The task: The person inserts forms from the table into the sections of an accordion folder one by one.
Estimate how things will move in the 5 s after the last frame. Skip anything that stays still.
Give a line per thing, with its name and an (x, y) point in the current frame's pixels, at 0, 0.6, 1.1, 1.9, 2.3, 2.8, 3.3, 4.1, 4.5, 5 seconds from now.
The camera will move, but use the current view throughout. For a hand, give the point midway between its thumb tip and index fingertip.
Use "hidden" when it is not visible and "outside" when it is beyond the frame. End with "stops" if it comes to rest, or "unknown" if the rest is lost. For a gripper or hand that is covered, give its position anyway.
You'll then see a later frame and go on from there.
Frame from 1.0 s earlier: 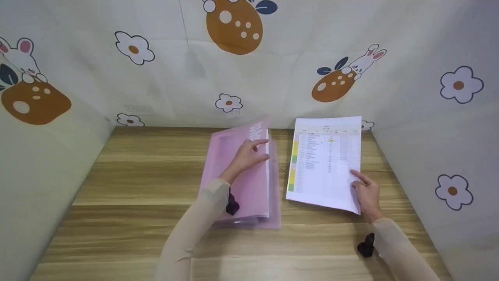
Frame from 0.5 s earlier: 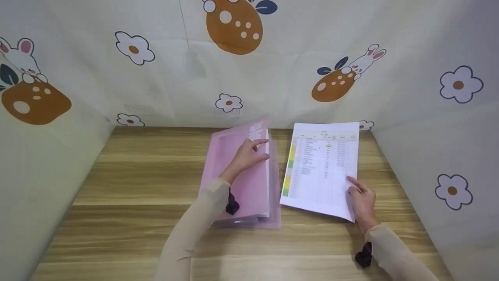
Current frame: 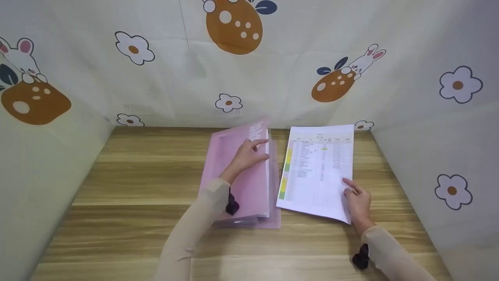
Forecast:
white printed form: (317, 172) (315, 173) (311, 175) (296, 176) (290, 178) (286, 179) (284, 181) (282, 176) stops
right hand: (343, 187) (341, 189) (332, 194) (314, 194) (307, 197) (302, 197) (305, 199) (296, 189) (290, 187) (283, 186)

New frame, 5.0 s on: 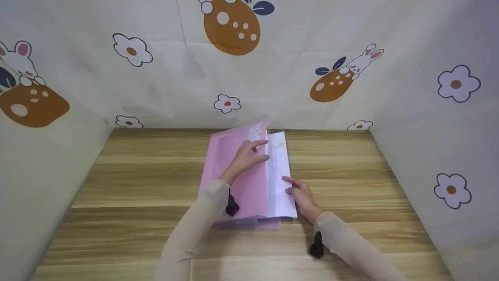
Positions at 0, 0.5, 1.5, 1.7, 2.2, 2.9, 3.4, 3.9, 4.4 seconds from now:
right hand: (282, 187) (277, 183) (276, 180) (274, 180) (271, 183) stops

